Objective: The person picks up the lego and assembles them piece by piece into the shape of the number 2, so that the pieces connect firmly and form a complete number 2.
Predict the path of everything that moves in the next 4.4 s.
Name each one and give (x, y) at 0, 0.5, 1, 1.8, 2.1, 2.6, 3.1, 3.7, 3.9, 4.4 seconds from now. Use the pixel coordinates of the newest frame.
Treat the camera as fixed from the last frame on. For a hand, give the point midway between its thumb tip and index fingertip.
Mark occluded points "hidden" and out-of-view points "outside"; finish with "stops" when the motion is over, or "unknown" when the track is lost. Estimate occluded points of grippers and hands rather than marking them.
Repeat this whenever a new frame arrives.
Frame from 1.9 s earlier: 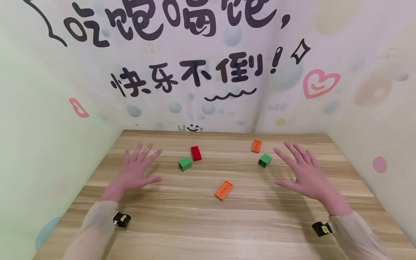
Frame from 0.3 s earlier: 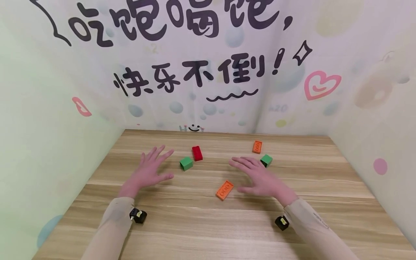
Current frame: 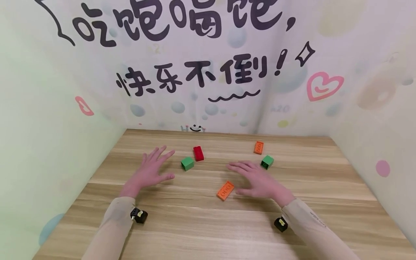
left hand: (174, 163) (176, 163) (180, 162) (188, 162) (190, 162) (191, 162) (189, 163) stops
right hand: (231, 179) (226, 186) (226, 188) (230, 192) (231, 193) (232, 196) (231, 195) (231, 189) (230, 188) (230, 183)

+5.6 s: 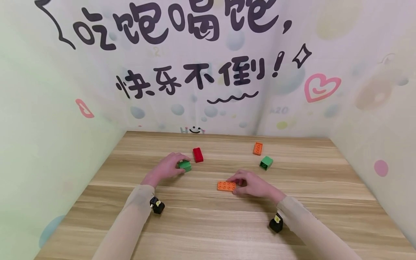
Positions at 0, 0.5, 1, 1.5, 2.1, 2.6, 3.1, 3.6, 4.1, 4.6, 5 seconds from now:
green square lego brick: (185, 166) (185, 166) (185, 167) (188, 166) (197, 166) (204, 168) (209, 169) (214, 171) (216, 172) (218, 173) (220, 175)
left hand: (188, 166) (188, 165) (187, 166) (190, 164) (196, 166) (203, 167) (208, 168) (213, 170) (215, 171) (217, 171) (219, 173)

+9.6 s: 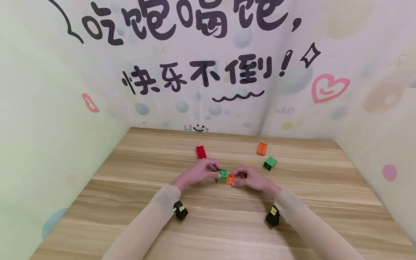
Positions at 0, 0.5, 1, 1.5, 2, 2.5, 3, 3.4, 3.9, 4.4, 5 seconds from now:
left hand: (221, 173) (221, 173) (221, 172) (222, 172) (222, 172) (216, 168) (207, 156) (204, 152) (203, 154) (201, 158) (197, 160)

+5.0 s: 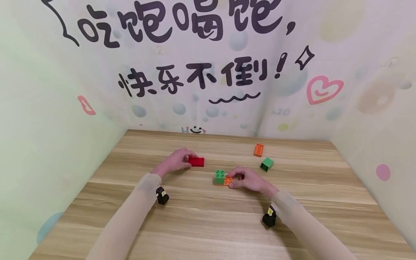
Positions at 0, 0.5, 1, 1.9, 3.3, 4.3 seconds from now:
red lego brick: (196, 162) (196, 162) (198, 163) (205, 164) (218, 163) (223, 168)
left hand: (194, 161) (193, 162) (194, 163) (200, 164) (213, 163) (217, 167)

